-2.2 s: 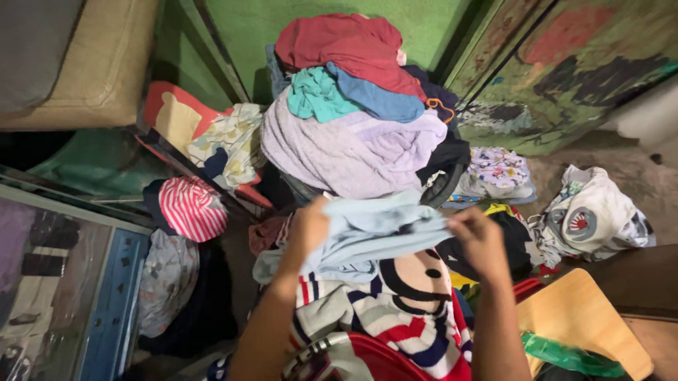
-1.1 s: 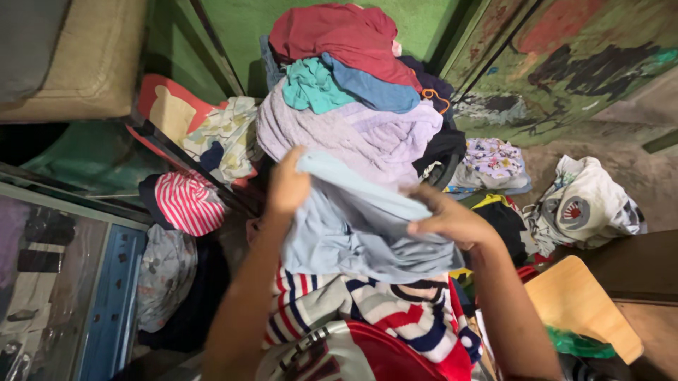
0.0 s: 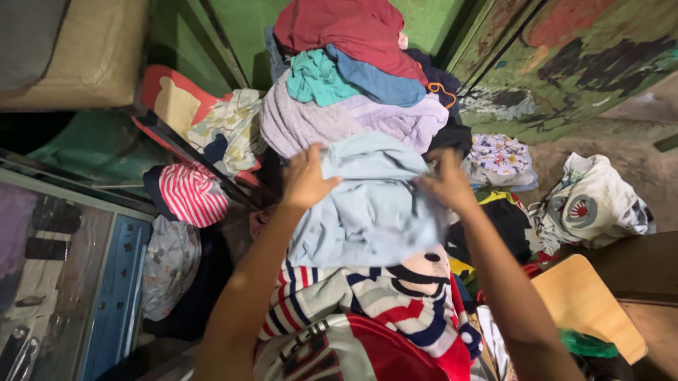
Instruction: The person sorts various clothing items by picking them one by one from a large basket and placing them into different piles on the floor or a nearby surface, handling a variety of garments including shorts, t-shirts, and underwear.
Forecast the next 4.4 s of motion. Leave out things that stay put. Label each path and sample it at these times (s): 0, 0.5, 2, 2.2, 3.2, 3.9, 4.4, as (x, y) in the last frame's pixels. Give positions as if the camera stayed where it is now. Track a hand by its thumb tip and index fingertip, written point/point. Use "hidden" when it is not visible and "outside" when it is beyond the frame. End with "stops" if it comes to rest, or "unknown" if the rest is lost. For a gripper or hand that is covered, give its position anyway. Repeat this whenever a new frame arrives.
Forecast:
light blue shirt: (366, 201) (362, 199) (364, 212) (342, 211) (366, 201) (585, 200) (647, 214)
left hand: (340, 182)/(322, 150) (318, 206)/(315, 193) (316, 215)/(318, 204) (274, 200)/(270, 192) (328, 164)/(329, 144) (660, 104)/outside (445, 262)/(454, 258)
right hand: (420, 185)/(428, 162) (377, 206)/(378, 200) (339, 217)/(330, 215) (346, 235)/(353, 240) (449, 191)/(440, 179) outside outside

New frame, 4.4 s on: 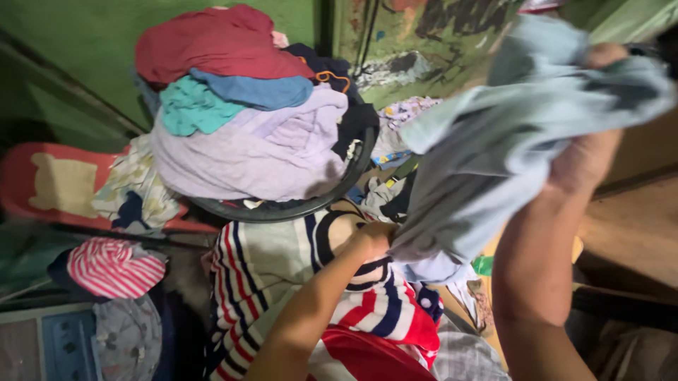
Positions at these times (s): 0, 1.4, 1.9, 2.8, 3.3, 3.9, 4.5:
light blue shirt: (498, 148) (424, 191) stops
red T-shirt with green print: (217, 44) (217, 44) (217, 44) (271, 103) (269, 168) (269, 166) (255, 173)
small orange garment: hidden hidden hidden hidden (342, 138) (342, 138) (330, 127)
left hand: (398, 237)/(406, 230) (330, 198)/(329, 190) (267, 180)/(266, 175) (240, 185)/(245, 181) (254, 203)/(253, 189) (317, 223)/(308, 208) (289, 243)/(285, 231)
right hand: (575, 90)/(583, 79) (381, 234)/(380, 233) (307, 129)/(311, 119) (322, 201)/(326, 202) (329, 226)/(331, 222) (353, 183)/(353, 180) (355, 107)/(360, 107)

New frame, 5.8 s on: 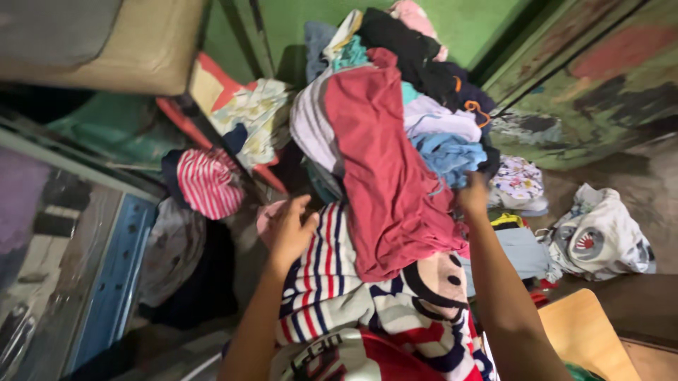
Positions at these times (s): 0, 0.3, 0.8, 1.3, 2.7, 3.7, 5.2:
blue drawstring shorts: (448, 157) (461, 158) (627, 201) (615, 277) (430, 240) (498, 247) (645, 202)
left hand: (314, 216)/(306, 198) (343, 219)/(340, 202) (410, 221)/(410, 193) (453, 206)/(469, 191) (380, 221)/(377, 204) (405, 135)/(399, 118) (438, 220)/(442, 211)
right hand: (464, 189)/(465, 172) (457, 196)/(457, 185) (604, 190)/(596, 176) (573, 195)/(603, 172) (438, 252)/(449, 219) (629, 314)/(626, 280) outside

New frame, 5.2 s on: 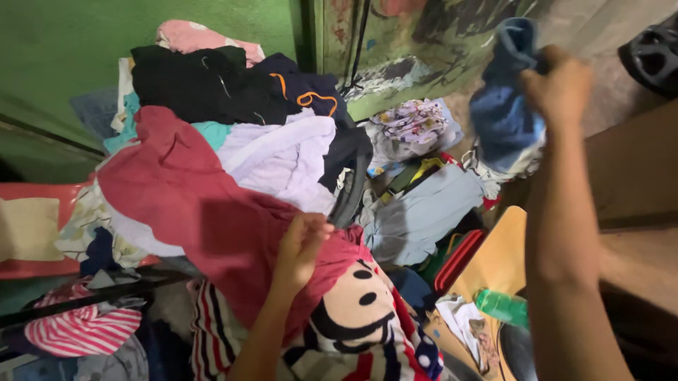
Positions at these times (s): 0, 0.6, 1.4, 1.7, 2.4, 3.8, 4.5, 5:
red T-shirt with green print: (217, 206) (235, 214) (261, 247) (253, 235) (254, 238) (311, 255) (325, 247) (321, 299)
blue drawstring shorts: (506, 101) (426, 137) stops
left hand: (323, 233)/(323, 221) (333, 292)/(320, 264) (294, 305)/(293, 303) (220, 283)/(228, 271) (237, 275)/(235, 257) (309, 288)/(299, 248) (287, 283)/(276, 248) (265, 276)/(277, 251)
right hand: (529, 79)/(537, 64) (370, 167)/(366, 166) (349, 314)/(340, 305) (346, 231)/(324, 222) (330, 233)/(323, 228) (361, 219)/(363, 202) (383, 218)/(370, 200) (389, 275)/(357, 239)

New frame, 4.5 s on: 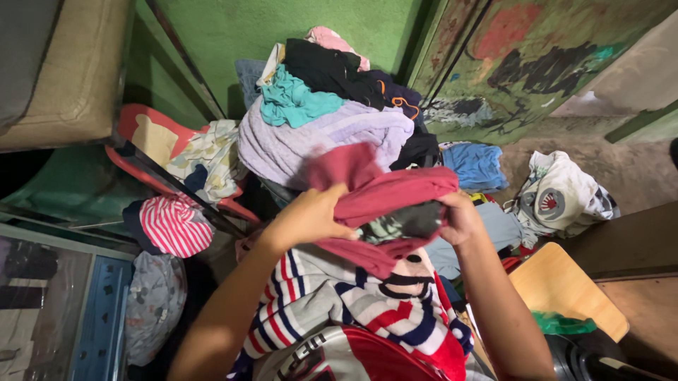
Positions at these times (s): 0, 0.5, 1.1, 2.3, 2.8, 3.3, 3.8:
red T-shirt with green print: (381, 203) (370, 242) (333, 223) (323, 226) (325, 223) (336, 228) (331, 229)
left hand: (346, 221)/(344, 191) (331, 209)/(344, 193) (324, 203)/(343, 204) (298, 215)/(300, 211) (240, 183)/(228, 167) (308, 266)/(308, 259) (362, 233)/(341, 233)
right hand: (433, 196)/(423, 183) (429, 242)/(406, 210) (350, 231)/(351, 203) (356, 270)/(352, 223) (405, 238)/(427, 199) (389, 194)/(389, 195) (405, 178)/(396, 177)

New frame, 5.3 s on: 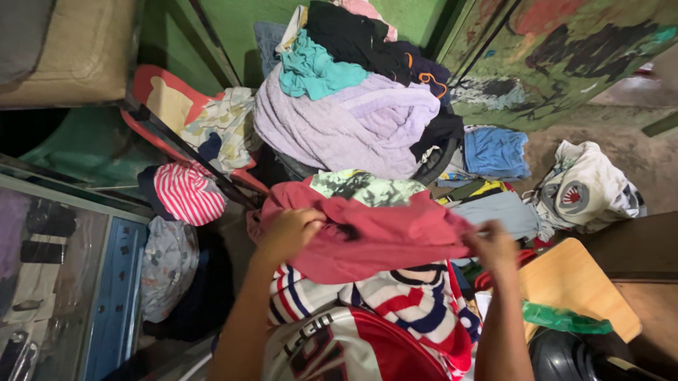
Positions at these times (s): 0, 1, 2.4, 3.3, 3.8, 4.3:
red T-shirt with green print: (366, 228) (422, 195) (621, 183) (484, 195) stops
black garment with yellow patch: (355, 40) (355, 40) (355, 40) (355, 40) (356, 45) (359, 186)
left hand: (320, 224)/(322, 220) (410, 138)/(419, 130) (400, 213)/(407, 205) (318, 189)/(320, 183) (313, 176)/(317, 173) (332, 189)/(336, 179)
right hand: (462, 230)/(466, 227) (495, 157)/(488, 149) outside (384, 92)/(390, 83) (365, 137)/(366, 130) (321, 289)/(320, 281)

